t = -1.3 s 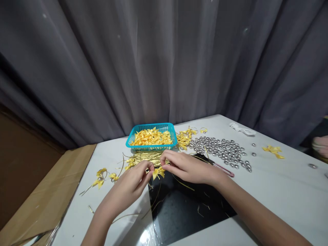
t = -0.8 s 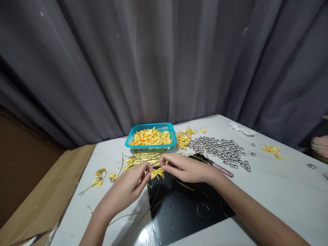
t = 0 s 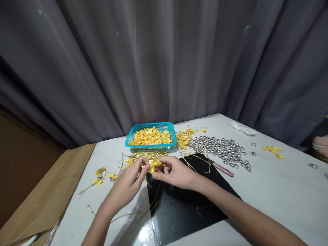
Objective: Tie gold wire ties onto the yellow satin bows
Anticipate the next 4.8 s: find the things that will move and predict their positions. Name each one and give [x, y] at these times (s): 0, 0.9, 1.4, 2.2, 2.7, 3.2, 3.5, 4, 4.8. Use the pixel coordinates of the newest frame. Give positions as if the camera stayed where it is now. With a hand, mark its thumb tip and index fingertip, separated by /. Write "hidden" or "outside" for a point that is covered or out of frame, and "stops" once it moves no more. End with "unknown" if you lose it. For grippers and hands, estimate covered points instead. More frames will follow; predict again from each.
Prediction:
yellow satin bow with gold tie: [154, 165] [155, 173] [157, 175] [160, 175] [157, 174] [159, 172] [160, 171] [160, 174] [156, 163]
left hand: [148, 166]/[148, 171] [150, 170]/[151, 175] [151, 172]/[152, 175] [153, 175]/[154, 177] [152, 170]/[157, 170] [157, 167]/[154, 163] [154, 169]/[154, 168] [154, 172]/[155, 176] [151, 166]/[151, 169]
right hand: [151, 176]/[154, 170] [159, 169]/[157, 171] [161, 171]/[158, 173] [164, 168]/[160, 170] [161, 173]/[160, 173] [161, 169]/[159, 170] [163, 166]/[161, 168] [162, 168]/[162, 170] [150, 169]/[155, 176]

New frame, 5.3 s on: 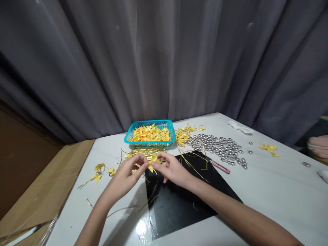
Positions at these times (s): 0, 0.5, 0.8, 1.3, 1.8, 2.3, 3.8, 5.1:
yellow satin bow with gold tie: [152, 163] [161, 171] [172, 178] [171, 182] [173, 180] [173, 180] [168, 169] [176, 181]
needle with thin gold thread: hidden [150, 196] [154, 188] [155, 185] [168, 200] [203, 188] [176, 162] [170, 159]
left hand: [148, 162]/[148, 168] [154, 171]/[156, 172] [152, 190]/[153, 188] [154, 193]/[155, 197] [169, 201]/[170, 205] [167, 213]/[168, 222] [165, 177]/[168, 180] [166, 172]/[169, 176]
right hand: [149, 163]/[151, 162] [161, 166]/[164, 167] [171, 172]/[173, 174] [172, 173]/[174, 173] [174, 197]/[166, 206] [232, 156]/[231, 159] [177, 155]/[176, 161] [166, 156]/[168, 162]

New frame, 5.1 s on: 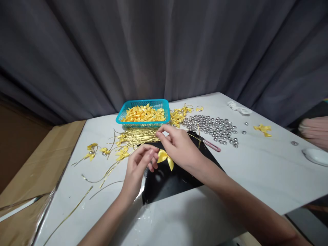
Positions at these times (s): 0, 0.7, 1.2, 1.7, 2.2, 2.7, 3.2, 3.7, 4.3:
yellow satin bow with gold tie: [165, 158] [164, 153] [173, 155] [178, 152] [164, 162] [152, 145] [154, 150] [150, 148] [145, 144]
needle with thin gold thread: [160, 137] [162, 128] [170, 125] [169, 138] [167, 152] [166, 166] stops
left hand: [156, 150]/[159, 154] [158, 153]/[165, 162] [159, 171]/[168, 163] [173, 183]/[174, 172] [164, 156]/[163, 161] [150, 148]/[148, 151] [153, 148]/[150, 146] [150, 147]/[146, 151] [145, 145]/[143, 147]
right hand: [157, 134]/[159, 140] [164, 126]/[161, 130] [175, 119]/[170, 126] [167, 118]/[158, 130] [176, 122]/[171, 128] [165, 117]/[162, 126] [155, 124]/[153, 130] [163, 136]/[154, 136] [166, 144]/[155, 137]

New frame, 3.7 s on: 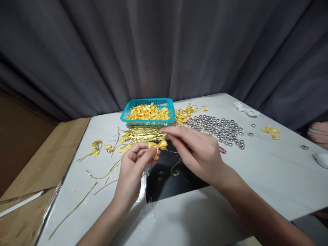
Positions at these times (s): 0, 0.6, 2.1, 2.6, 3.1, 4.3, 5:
yellow satin bow with gold tie: [157, 146] [153, 142] [152, 148] [152, 148] [153, 148] [152, 147] [147, 150]
needle with thin gold thread: [175, 165] [171, 166] [172, 167] [172, 171] [171, 171] [160, 153] [155, 151]
left hand: [157, 146]/[153, 149] [152, 144]/[150, 145] [151, 147]/[147, 149] [150, 147]/[141, 149] [151, 148]/[140, 152] [150, 149]/[142, 156] [146, 155]/[142, 161]
right hand: [172, 134]/[163, 134] [173, 143]/[162, 135] [174, 147]/[163, 145] [173, 150]/[162, 150] [172, 151]/[162, 151] [169, 159]/[161, 162] [166, 153]/[157, 156]

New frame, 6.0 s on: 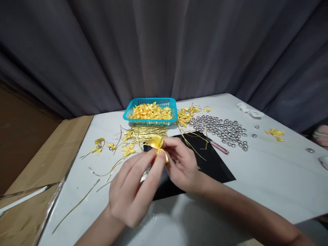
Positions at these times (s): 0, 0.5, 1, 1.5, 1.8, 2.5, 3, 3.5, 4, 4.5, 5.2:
yellow satin bow with gold tie: [158, 146] [159, 144] [161, 146] [166, 145] [166, 149] [161, 150] [163, 148] [166, 149] [164, 154] hidden hidden
needle with thin gold thread: hidden hidden [167, 171] [168, 168] [167, 168] [162, 168] [168, 133] [196, 119] [191, 134] [169, 148] [174, 152]
left hand: [153, 167]/[166, 153] [151, 155]/[161, 151] [156, 152]/[165, 149] [161, 152]/[170, 150] [161, 152]/[169, 149] [158, 151]/[164, 149] [161, 156]/[166, 155] [164, 157]/[170, 155] [162, 158]/[165, 160] [177, 155]/[177, 163] [175, 156]/[174, 166]
right hand: [162, 153]/[158, 151] [163, 148]/[160, 144] [164, 141]/[162, 142] [168, 136]/[168, 139] [164, 141]/[163, 145] [159, 139]/[157, 144] [169, 112]/[170, 117] [218, 77]/[221, 77] [219, 99]/[217, 105] [173, 150]/[171, 152] [198, 128]/[196, 130]

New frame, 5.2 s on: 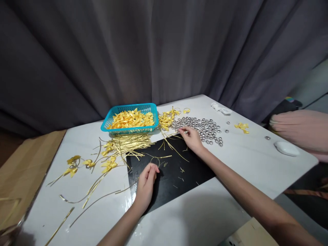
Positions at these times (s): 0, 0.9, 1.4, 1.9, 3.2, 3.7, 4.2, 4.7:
needle with thin gold thread: [155, 159] [152, 160] [152, 161] [152, 160] [199, 103] [202, 114] [208, 146] [178, 110]
small silver bell: [179, 130] [157, 161] [156, 165] [154, 164] [156, 161] hidden hidden hidden
left hand: [156, 164]/[157, 174] [154, 166]/[155, 177] [154, 167]/[155, 178] [151, 166]/[154, 174] [155, 165]/[157, 160] [151, 161]/[148, 159] [156, 164]/[148, 162] [153, 163]/[154, 161]
right hand: [177, 131]/[176, 133] [159, 163]/[152, 160] [157, 166]/[151, 163] [153, 157]/[150, 159] [216, 66]/[223, 74] [216, 87]/[217, 92] [213, 108]/[213, 108] [177, 107]/[172, 111]

